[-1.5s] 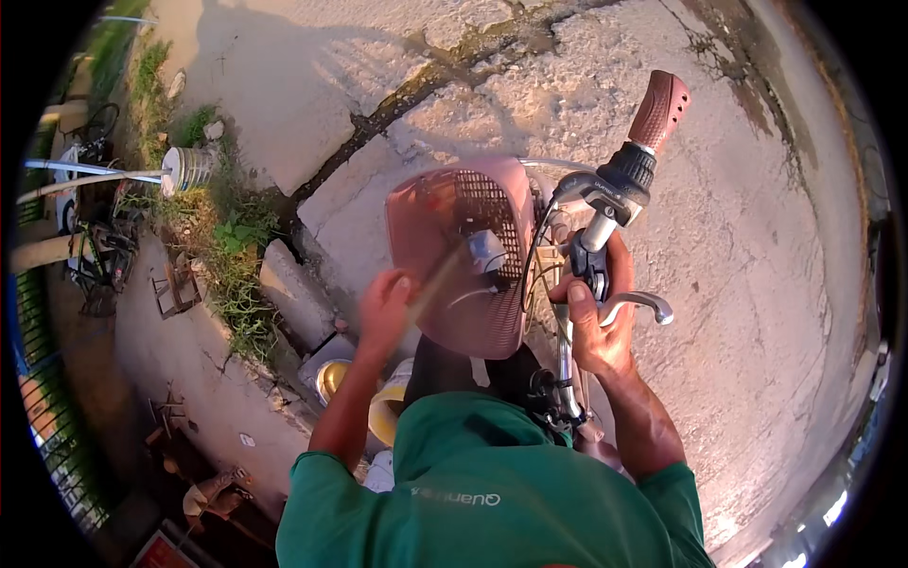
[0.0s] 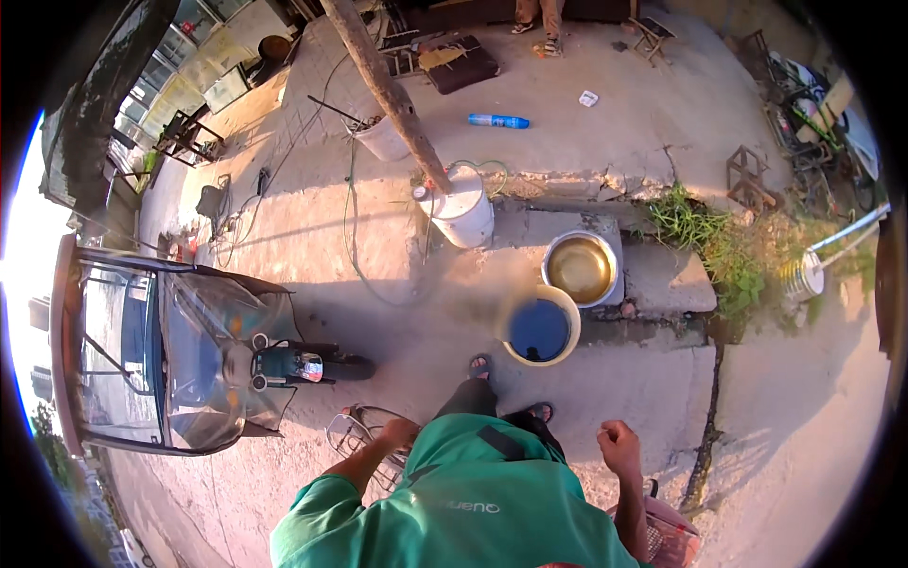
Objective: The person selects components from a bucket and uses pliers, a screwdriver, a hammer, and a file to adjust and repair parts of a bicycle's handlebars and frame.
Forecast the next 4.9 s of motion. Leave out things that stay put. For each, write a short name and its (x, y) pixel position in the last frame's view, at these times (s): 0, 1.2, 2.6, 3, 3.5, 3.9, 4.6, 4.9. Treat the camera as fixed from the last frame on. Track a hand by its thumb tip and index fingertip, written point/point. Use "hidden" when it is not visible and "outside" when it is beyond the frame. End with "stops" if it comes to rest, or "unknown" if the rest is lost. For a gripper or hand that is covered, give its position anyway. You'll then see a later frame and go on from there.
left hand: (416, 436)/(418, 439) (322, 346)/(327, 350) (294, 169)/(295, 176) (319, 149)/(321, 155) (358, 135)/(360, 138) (376, 132)/(375, 134) (384, 136)/(379, 139) (384, 140)/(380, 144)
right hand: (601, 434)/(605, 427) (465, 301)/(465, 308) (355, 148)/(360, 144) (354, 145)/(356, 141) (360, 144)/(362, 141) stops

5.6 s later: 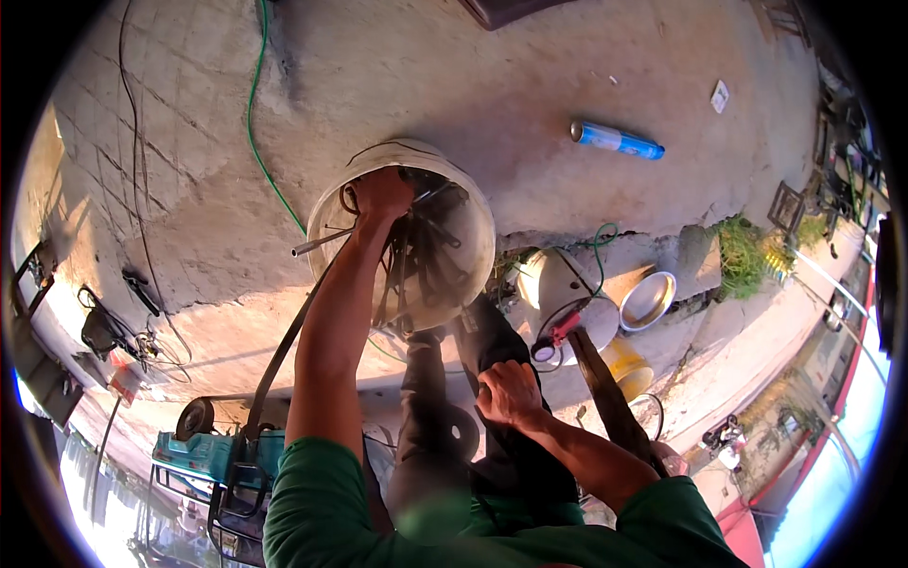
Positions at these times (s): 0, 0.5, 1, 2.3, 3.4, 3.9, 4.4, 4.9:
left hand: (410, 179)/(392, 170) (394, 174)/(387, 166) (412, 201)/(415, 194) (402, 220)/(396, 212) (393, 182)/(390, 172) (387, 216)/(376, 212) (387, 172)/(376, 167) (389, 181)/(378, 175)

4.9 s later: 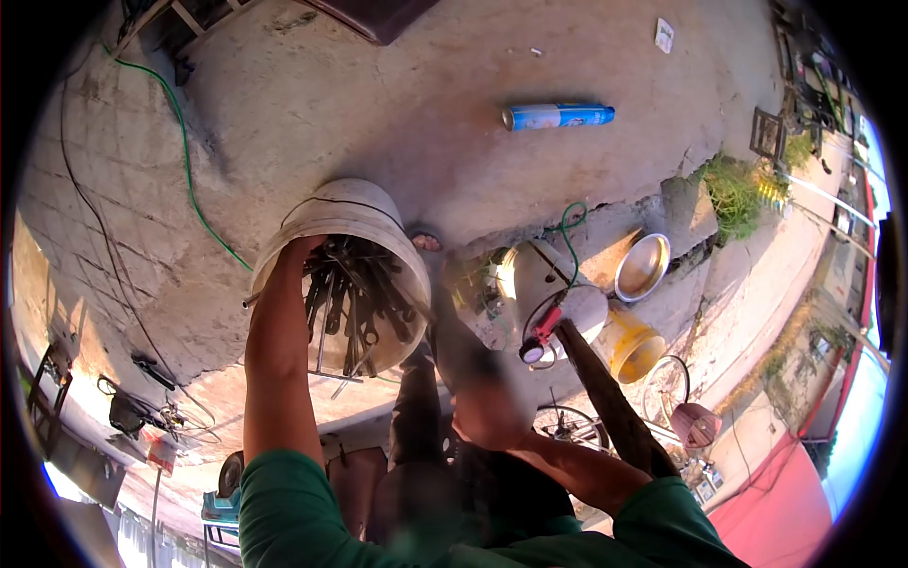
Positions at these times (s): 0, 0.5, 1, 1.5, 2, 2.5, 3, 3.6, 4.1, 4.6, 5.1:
yellow-handled pliers: hidden (337, 249) (373, 533) outside (589, 520) (620, 498) (641, 495) (690, 481) (699, 464) (704, 458) (706, 458)
silver bicycle with pink basket: (631, 426) (631, 426) (631, 426) (631, 426) (631, 426) (631, 426) (631, 426) (631, 426) (631, 426) (678, 455) (678, 456)
left hand: (333, 225)/(324, 220) (340, 257)/(329, 245) (365, 540)/(355, 537) outside (548, 534)/(554, 524) (610, 512)/(611, 505) (634, 502)/(635, 495) (686, 487)/(683, 484) (697, 467)/(694, 466) (704, 459)/(700, 459) (710, 456)/(705, 458)
right hand: (461, 413)/(463, 407) (455, 411)/(459, 403) (427, 436)/(427, 426) outside (577, 548)/(565, 537) (615, 499)/(608, 497) (639, 502)/(634, 498) (685, 487)/(682, 481) (700, 477)/(695, 473) (709, 467)/(703, 461) (705, 467)/(702, 462)

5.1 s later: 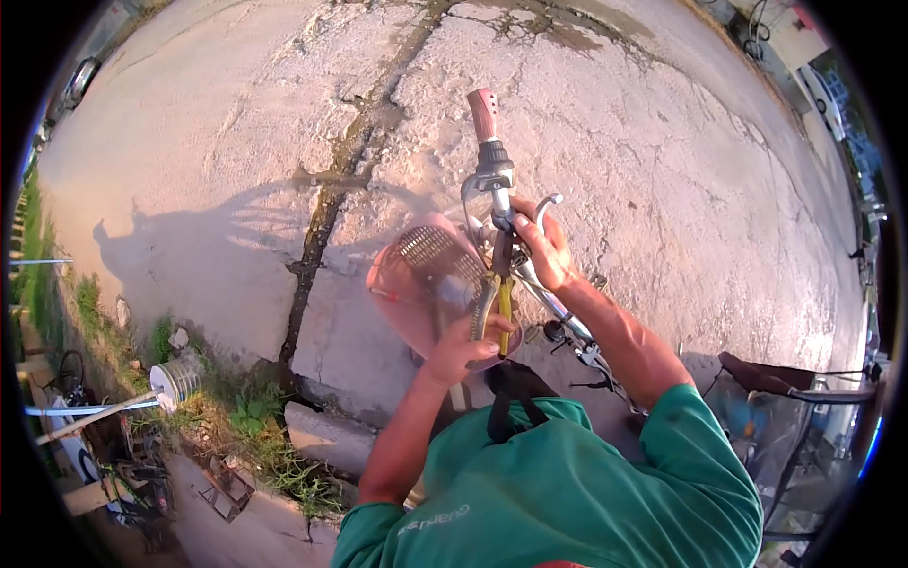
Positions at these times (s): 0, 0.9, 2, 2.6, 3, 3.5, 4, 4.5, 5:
yellow-handled pliers: (498, 288) (493, 287) (370, 366) (416, 318) (432, 322) (452, 309) (481, 296) (482, 289) (477, 286)
long screwdriver with red T-handle: hidden hidden hidden (599, 320) (585, 326) (593, 308) (578, 305) (518, 324) (520, 321)
left hand: (492, 348)/(506, 325) (474, 343)/(494, 334) (383, 409)/(389, 390) (420, 381)/(431, 358) (427, 380)/(442, 358) (440, 367)/(460, 346) (463, 357)/(484, 315) (462, 338)/(484, 305) (457, 323)/(484, 296)
right hand: (520, 216)/(504, 202) (516, 223)/(505, 202) (406, 319)/(405, 312) (631, 368)/(605, 343) (593, 359)/(579, 339) (620, 376)/(610, 305) (598, 315)/(573, 342) (532, 338)/(516, 367) (532, 335)/(517, 367)

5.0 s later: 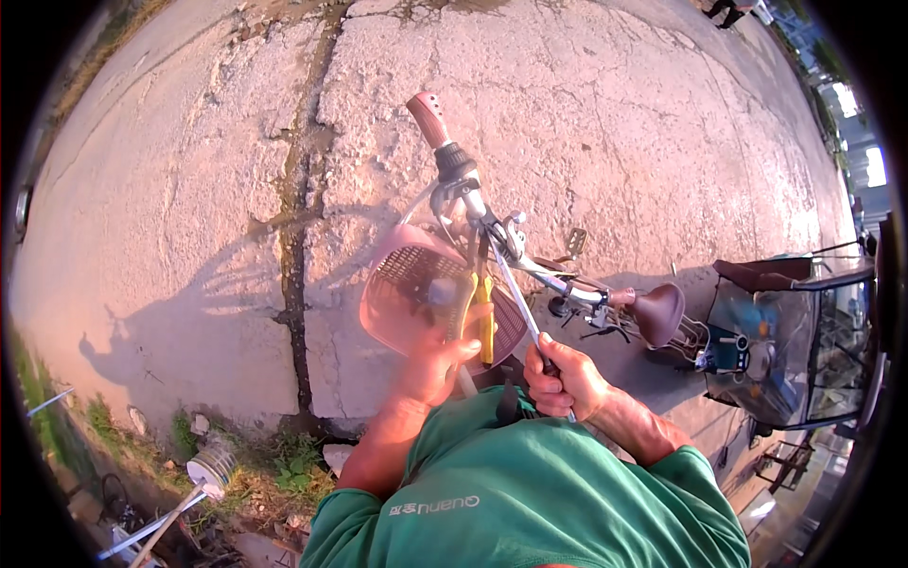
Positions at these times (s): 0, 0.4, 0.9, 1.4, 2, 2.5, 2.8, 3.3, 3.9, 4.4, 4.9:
yellow-handled pliers: (475, 301) (475, 294) (477, 291) (472, 293) (436, 293) (441, 284) (443, 284) (439, 290) (431, 294) (436, 287) (447, 275)
long screwdriver with red T-handle: (529, 324) (520, 321) (516, 323) (517, 328) (513, 322) (518, 325) (517, 325) (507, 335) (504, 335) (508, 336) (512, 332)
silver bicycle with pink basket: (556, 281) (556, 281) (556, 281) (556, 274) (551, 260) (548, 259) (544, 257) (539, 253) (544, 252) (544, 268) (545, 283)
left hand: (469, 346)/(484, 307) (470, 348)/(487, 307) (478, 352)/(491, 305) (471, 356)/(485, 306) (426, 364)/(439, 314) (431, 347)/(437, 299) (439, 341)/(439, 298) (449, 348)/(433, 320) (449, 348)/(417, 290) (452, 331)/(429, 279) (457, 326)/(440, 286)
right hand: (545, 333)/(541, 369) (541, 337)/(539, 375) (539, 341)/(537, 376) (537, 343)/(536, 378) (531, 341)/(533, 375) (535, 339)/(541, 373) (535, 338)/(542, 372) (523, 344)/(528, 384) (515, 347)/(517, 385) (517, 353)/(509, 380) (521, 351)/(506, 372)

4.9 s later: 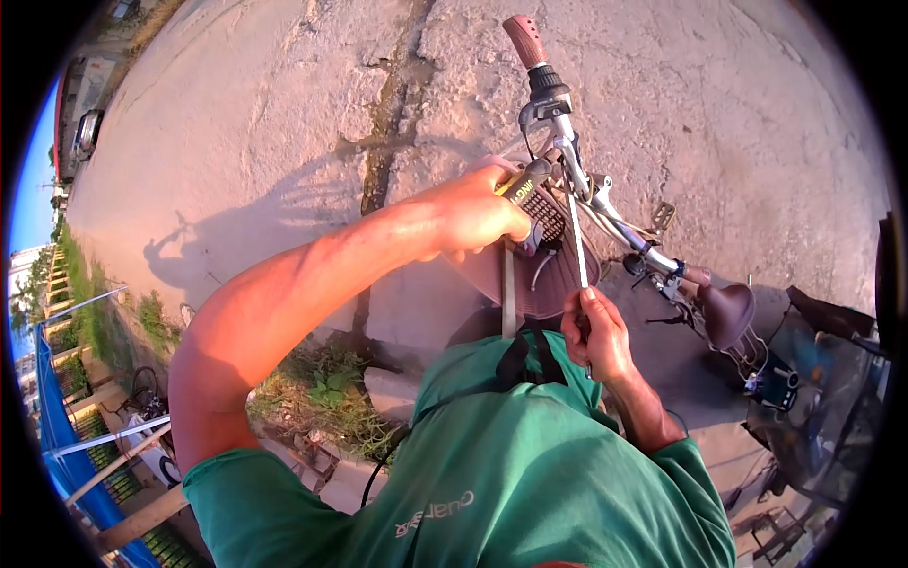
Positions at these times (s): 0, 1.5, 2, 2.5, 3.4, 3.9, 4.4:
yellow-handled pliers: (526, 182) (526, 184) (542, 185) (559, 182) (508, 197) stops
long screwdriver with red T-handle: (582, 267) (564, 246) (562, 257) (547, 250) (565, 280) (567, 314) (571, 298)
silver bicycle with pink basket: (624, 234) (645, 235) (660, 228) (665, 216) (647, 219) (662, 224) (662, 224)
left hand: (527, 232)/(518, 196) (506, 239)/(509, 209) (525, 237)/(525, 223) (543, 230)/(523, 218) (505, 246)/(494, 212) (503, 245)/(489, 216) (506, 247)/(492, 202)
right hand: (587, 289)/(567, 309) (574, 262)/(565, 304) (577, 266)/(576, 310) (564, 267)/(562, 309) (578, 312)/(577, 324) (582, 360)/(587, 340) (568, 254)/(599, 201)

